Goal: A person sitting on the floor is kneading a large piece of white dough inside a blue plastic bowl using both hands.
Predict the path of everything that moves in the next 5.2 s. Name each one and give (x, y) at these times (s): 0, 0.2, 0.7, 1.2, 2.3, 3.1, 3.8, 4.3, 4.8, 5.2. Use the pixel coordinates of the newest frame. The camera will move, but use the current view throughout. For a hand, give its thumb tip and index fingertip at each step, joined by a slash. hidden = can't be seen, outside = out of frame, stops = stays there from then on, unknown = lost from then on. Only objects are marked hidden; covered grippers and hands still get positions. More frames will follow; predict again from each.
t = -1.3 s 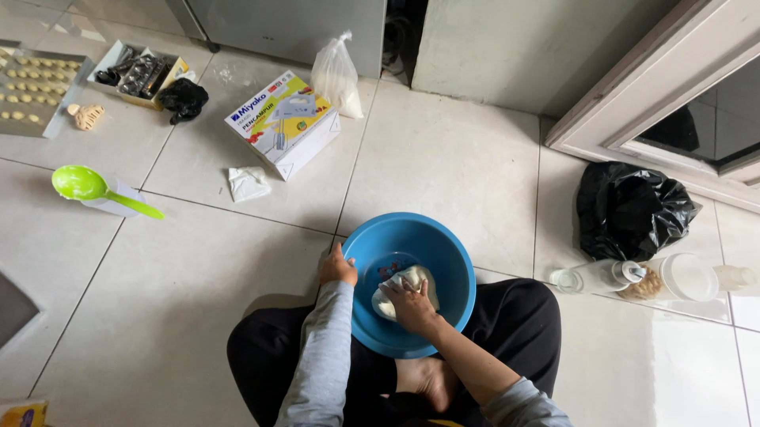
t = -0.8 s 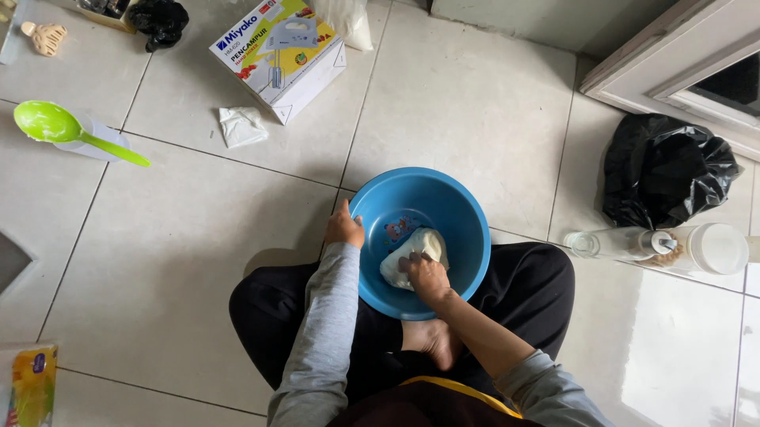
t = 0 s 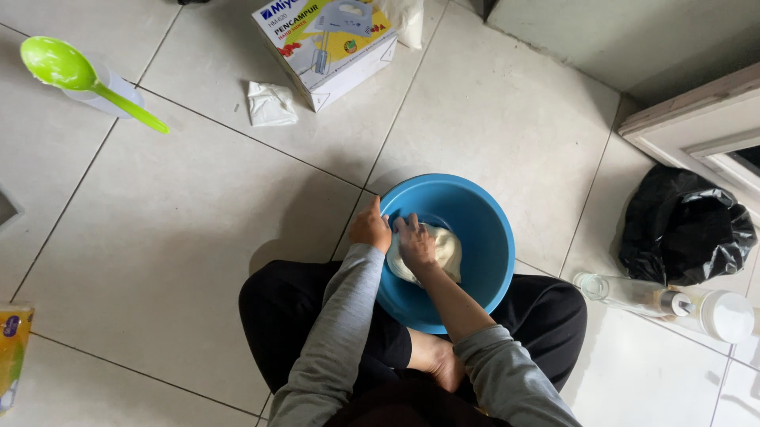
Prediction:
white dough: (426, 254) (427, 254) (422, 256) (413, 252) (422, 276) (419, 260) (422, 251) (430, 276) (427, 260) (423, 251)
left hand: (385, 217)/(375, 200) (384, 217)/(374, 201) (379, 216)/(371, 197) (374, 197)/(360, 187) (379, 202)/(372, 185) (383, 205)/(372, 191) (388, 206)/(380, 190) (395, 203)/(386, 184) (390, 201)/(378, 184) (389, 206)/(379, 188)
right hand: (406, 237)/(399, 233) (407, 246)/(399, 239) (465, 234)/(462, 236) (412, 207)/(419, 215) (428, 296)/(436, 283) (385, 240)/(392, 230) (395, 206)/(409, 214) (405, 253)/(405, 247) (422, 282)/(407, 258) (406, 263)/(399, 226)

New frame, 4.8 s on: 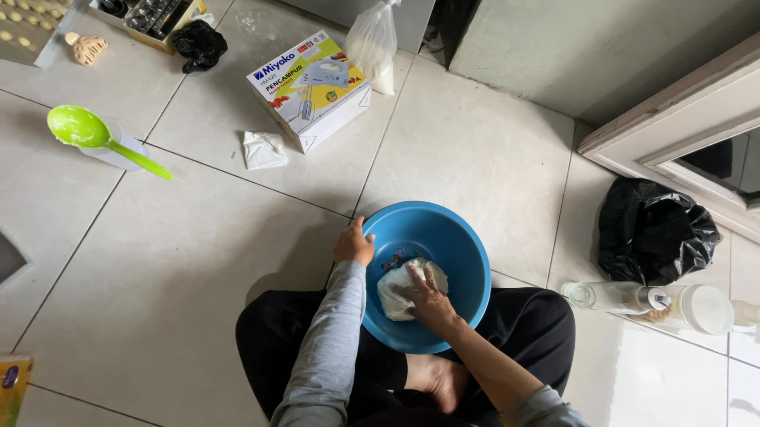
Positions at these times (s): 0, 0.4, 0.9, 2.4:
left hand: (370, 234)/(359, 220) (371, 239)/(360, 223) (374, 254)/(353, 240) (374, 235)/(367, 218)
right hand: (407, 311)/(391, 288) (392, 295)/(383, 260) (416, 306)/(388, 284) (369, 249)/(378, 260)

